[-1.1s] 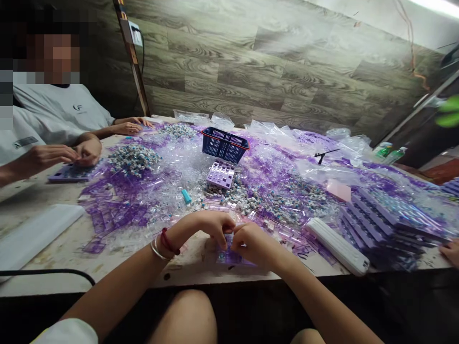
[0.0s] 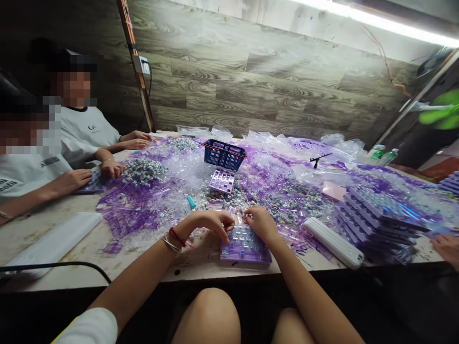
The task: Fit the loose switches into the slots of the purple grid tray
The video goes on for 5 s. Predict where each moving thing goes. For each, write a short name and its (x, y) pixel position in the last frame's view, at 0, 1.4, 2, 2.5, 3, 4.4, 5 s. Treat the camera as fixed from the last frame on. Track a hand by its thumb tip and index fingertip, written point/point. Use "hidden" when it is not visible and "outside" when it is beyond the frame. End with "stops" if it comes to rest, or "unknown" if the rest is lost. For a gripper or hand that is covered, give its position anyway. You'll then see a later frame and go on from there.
left hand: (229, 245)/(225, 231) (232, 246)/(225, 234) (204, 198)/(204, 197) (169, 191)/(173, 188) (177, 198)/(188, 193) (127, 252)/(133, 240) (135, 247)/(146, 231)
right hand: (249, 216)/(244, 215) (245, 218)/(241, 218) (256, 215)/(252, 215) (289, 222)/(283, 218) (281, 226)/(277, 223) stops

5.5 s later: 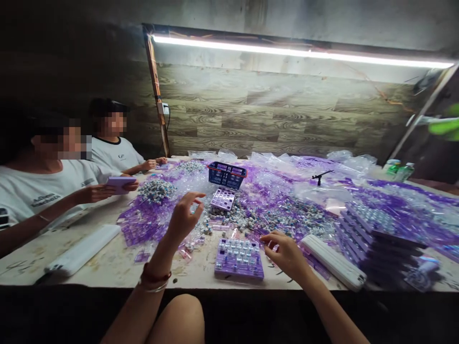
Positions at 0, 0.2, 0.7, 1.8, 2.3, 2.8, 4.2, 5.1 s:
small keyboard switch: hidden hidden (247, 207) (224, 237) (225, 240) (225, 240) (230, 236) (227, 244)
left hand: (202, 202)/(205, 197) (238, 200)/(244, 198) (247, 210)/(249, 212) (224, 239)/(228, 234) (225, 235)/(228, 232) (224, 237)/(228, 232) (230, 242)/(228, 240) (223, 250)/(225, 250)
right hand: (267, 245)/(259, 242) (268, 244)/(259, 243) (278, 246)/(269, 244) (228, 251)/(217, 252) (226, 251)/(220, 251) (226, 249)/(221, 252) (233, 256)/(230, 234) (233, 250)/(228, 250)

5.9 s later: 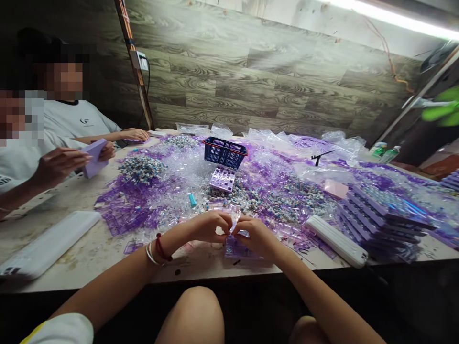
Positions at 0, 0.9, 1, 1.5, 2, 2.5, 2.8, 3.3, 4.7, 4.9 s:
small keyboard switch: hidden hidden hidden hidden hidden (281, 206) (290, 210) (279, 210) (256, 218) (256, 217)
left hand: (228, 237)/(226, 240) (223, 237)/(225, 244) (222, 237)/(226, 244) (221, 235)/(223, 241) (232, 229)/(232, 235) (231, 228)/(232, 234) (231, 228)/(233, 234) (231, 228)/(232, 234) (237, 236)/(250, 235) (237, 236)/(249, 235)
right hand: (235, 235)/(230, 239) (238, 234)/(232, 241) (237, 234)/(231, 241) (236, 234)/(226, 239) (284, 211)/(281, 200) (282, 209)/(279, 206) (292, 209)/(290, 210) (283, 215)/(276, 210) (260, 223)/(253, 220) (262, 223)/(253, 220)

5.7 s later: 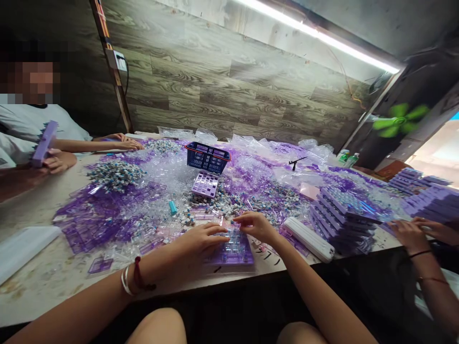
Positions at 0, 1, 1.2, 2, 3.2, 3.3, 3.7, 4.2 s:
purple grid tray: (229, 248) (229, 248) (229, 248) (229, 248) (207, 261) stops
small keyboard switch: (235, 221) (234, 222) (233, 223) (233, 221) (235, 230) (231, 234) stops
left hand: (219, 243)/(231, 242) (220, 244)/(232, 242) (220, 244)/(232, 241) (220, 243)/(232, 241) (218, 247)/(199, 252) (217, 247)/(203, 250) (219, 248)/(220, 244) (219, 247)/(229, 232)
right hand: (242, 228)/(232, 222) (243, 226)/(230, 223) (244, 227)/(229, 225) (242, 226)/(231, 223) (238, 235)/(235, 227) (233, 240)/(232, 231) (230, 239)/(229, 237) (232, 240)/(229, 238)

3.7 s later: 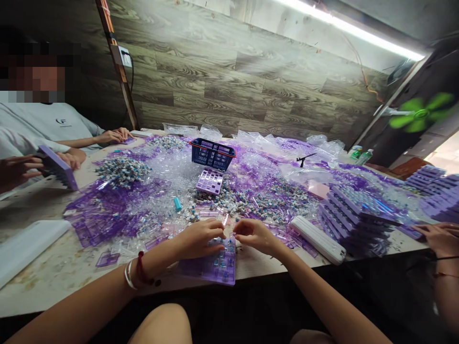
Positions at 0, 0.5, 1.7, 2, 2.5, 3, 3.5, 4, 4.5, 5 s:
left hand: (223, 245)/(224, 241) (223, 245)/(233, 230) (224, 246)/(232, 244) (225, 246)/(231, 244) (227, 243)/(229, 248) (225, 242)/(224, 248) (223, 239)/(230, 241) (221, 228)/(225, 230) (221, 231)/(225, 234) (221, 232)/(225, 235)
right hand: (235, 237)/(234, 235) (237, 238)/(233, 236) (234, 242)/(234, 243) (232, 243)/(233, 243) (232, 243)/(234, 245) (232, 244)/(236, 239) (243, 215)/(243, 216) (262, 199)/(256, 195) (262, 197)/(258, 195) (260, 191)/(258, 188)

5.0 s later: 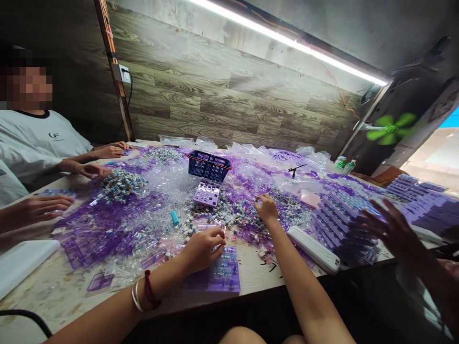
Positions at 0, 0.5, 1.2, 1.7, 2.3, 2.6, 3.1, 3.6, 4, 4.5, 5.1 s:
small keyboard switch: hidden hidden (253, 203) (233, 215) (207, 217) (206, 220) stops
left hand: (221, 246)/(225, 249) (220, 247)/(225, 249) (221, 247)/(225, 250) (224, 236)/(224, 221) (208, 218)/(205, 222) (208, 220)/(205, 223) stops
right hand: (256, 202)/(255, 199) (250, 204)/(249, 203) (254, 200)/(252, 201) (240, 207)/(238, 210) (212, 241)/(212, 238) (203, 248)/(199, 247) (201, 250)/(194, 255) (206, 248)/(200, 251) (208, 248)/(202, 252) (205, 246)/(202, 247) (205, 247)/(202, 246)

